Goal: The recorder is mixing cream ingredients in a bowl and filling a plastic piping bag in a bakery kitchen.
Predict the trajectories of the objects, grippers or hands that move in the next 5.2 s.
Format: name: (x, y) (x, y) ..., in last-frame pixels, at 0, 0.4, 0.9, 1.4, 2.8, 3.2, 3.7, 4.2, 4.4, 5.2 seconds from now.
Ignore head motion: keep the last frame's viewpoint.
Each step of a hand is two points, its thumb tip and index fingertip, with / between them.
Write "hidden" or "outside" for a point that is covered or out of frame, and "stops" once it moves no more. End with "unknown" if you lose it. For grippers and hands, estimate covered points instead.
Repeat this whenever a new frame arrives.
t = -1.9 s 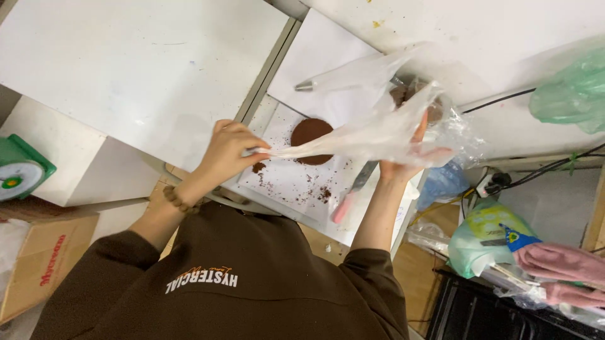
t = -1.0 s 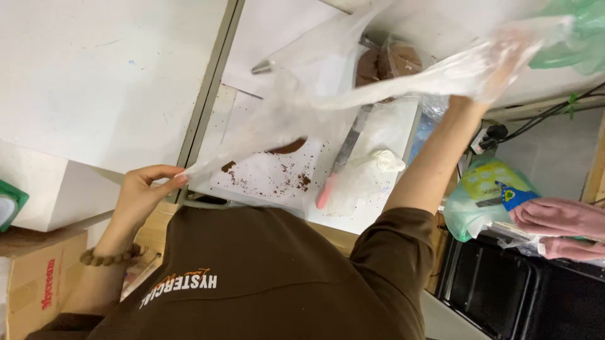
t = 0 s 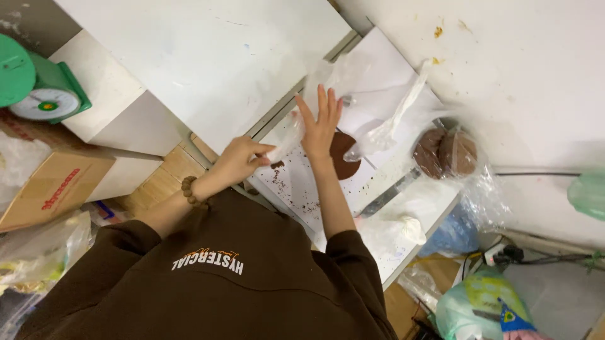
clear plastic piping bag: (307, 109) (305, 100) (304, 104) (296, 97) (300, 90) (297, 97) (294, 98) (294, 92) (293, 98) (209, 39)
small metal piping nozzle: hidden hidden hidden hidden (304, 97) hidden hidden hidden hidden (289, 131)
left hand: (271, 165)/(280, 151) (250, 129)/(260, 128) (272, 141)/(262, 119) (280, 154)/(305, 95) (302, 75)/(308, 69) (303, 99)/(304, 88) (300, 106)/(300, 92) (301, 103)/(301, 75) (295, 111)/(295, 90) (227, 49)/(229, 35)
right hand: (298, 110)/(299, 96) (329, 91)/(311, 78) (332, 98)/(318, 78) (301, 73)/(303, 54) (280, 107)/(294, 87) (284, 114)/(295, 100) (290, 112)/(297, 102) (294, 110)/(305, 97) (302, 110)/(305, 99) (365, 136)/(375, 127)

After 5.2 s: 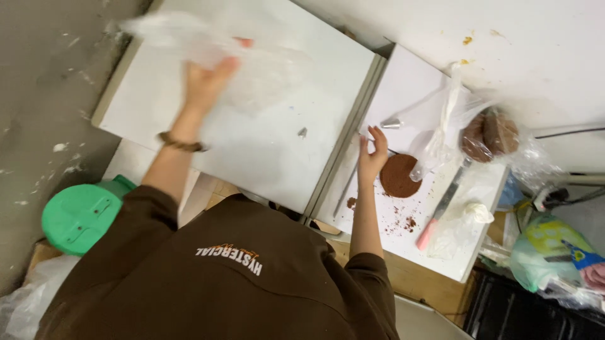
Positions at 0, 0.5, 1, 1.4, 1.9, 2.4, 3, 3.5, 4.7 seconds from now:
cream-smeared piping bag: (441, 130) (429, 131) (374, 162) (311, 167) (160, 178) (55, 284) outside outside outside
clear plastic piping bag: (217, 52) (122, 90) (285, 119) (290, 153) (146, 154) (85, 249) outside outside outside
small metal piping nozzle: (302, 132) (302, 132) (302, 132) (302, 132) (302, 132) (225, 140) outside outside hidden
left hand: (234, 60)/(235, 47) (132, 88)/(103, 64) (289, 125)/(297, 119) (304, 142)/(303, 135) (150, 137)/(116, 114) (89, 235)/(42, 227) outside outside outside
right hand: (363, 136)/(373, 127) (417, 148)/(443, 135) (362, 184)/(369, 169) (328, 193)/(328, 174) (336, 129)/(333, 118) (234, 118)/(233, 113) outside outside unknown

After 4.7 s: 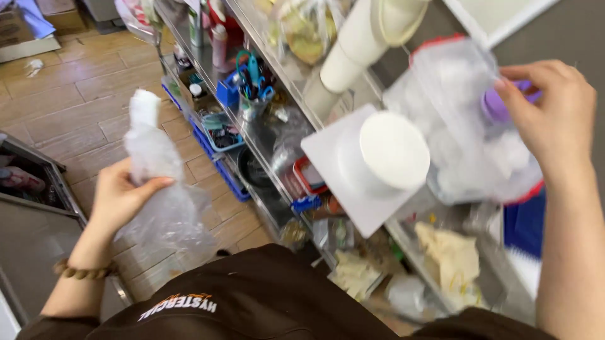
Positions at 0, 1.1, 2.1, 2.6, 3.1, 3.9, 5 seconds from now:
cream-smeared piping bag: (154, 165) outside outside hidden hidden hidden hidden
clear plastic piping bag: (158, 179) outside outside hidden hidden hidden hidden
left hand: (167, 180)/(159, 170) outside outside outside outside outside outside
right hand: (504, 80)/(513, 73) outside outside outside outside outside outside

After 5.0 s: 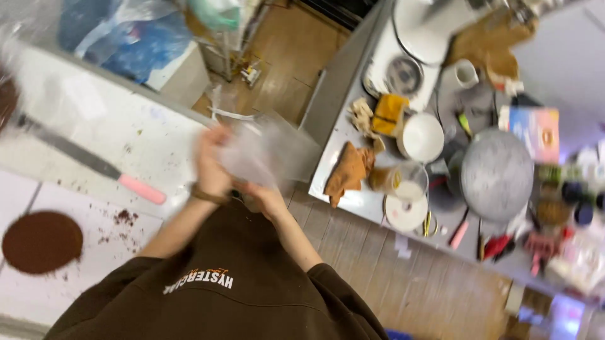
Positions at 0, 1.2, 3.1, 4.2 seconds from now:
piping bag with white cream: (260, 153) (428, 245) (438, 273) (450, 232)
crumpled beige glove: (362, 117) (363, 113) (427, 253) (429, 230)
small piping bag with red icing: (439, 174) (439, 174) (455, 144) (485, 117)
left hand: (224, 145)/(227, 133) (368, 118)/(359, 99) (445, 168)/(443, 164) (474, 128)/(499, 99)
right hand: (243, 189)/(252, 155) (415, 244)/(423, 242) (425, 280)/(422, 267) (436, 232)/(442, 233)

